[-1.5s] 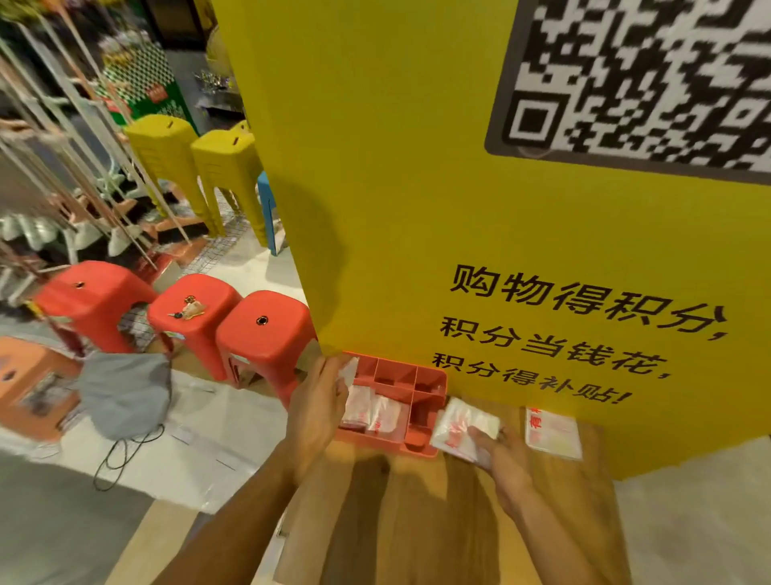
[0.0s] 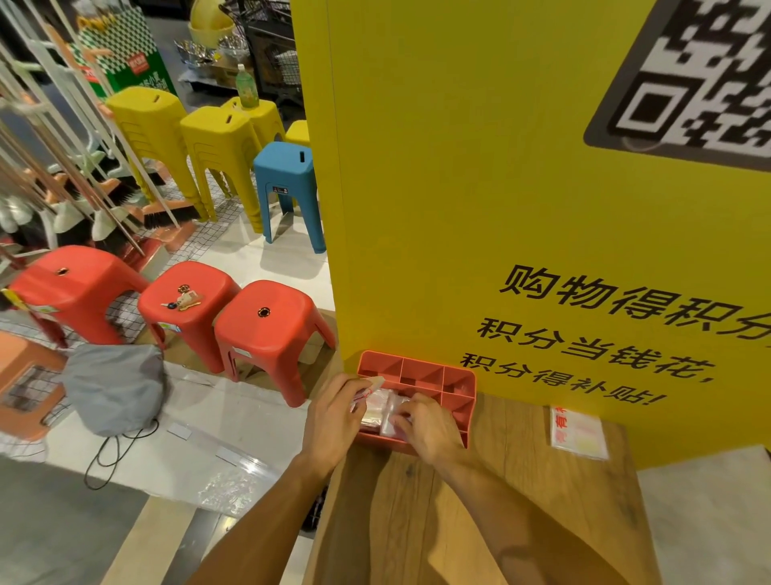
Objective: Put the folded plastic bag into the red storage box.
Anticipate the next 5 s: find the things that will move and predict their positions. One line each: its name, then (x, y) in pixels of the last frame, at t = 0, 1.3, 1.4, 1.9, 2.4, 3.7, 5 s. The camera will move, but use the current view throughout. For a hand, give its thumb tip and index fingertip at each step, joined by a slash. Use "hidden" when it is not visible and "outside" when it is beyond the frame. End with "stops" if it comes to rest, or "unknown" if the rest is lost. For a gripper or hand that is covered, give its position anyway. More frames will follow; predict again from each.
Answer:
folded white plastic bag: (382, 411) (374, 407) (374, 408) (380, 412) (377, 410) (367, 406) hidden
folded white plastic bag with red print: (578, 433) (578, 433) (578, 433) (578, 433) (578, 430) (403, 414) (398, 415)
left hand: (363, 402)/(369, 385) (367, 410)/(352, 399) (367, 408)/(355, 401) (370, 411)/(354, 406) (376, 407)/(359, 399) (377, 410)/(360, 402) (390, 405)/(364, 396)
right hand: (399, 415)/(399, 421) (383, 406)/(396, 411) (384, 403)/(401, 408) (410, 397)/(426, 414) (583, 429)/(608, 433) (411, 409)/(424, 405) (422, 441)/(398, 412)

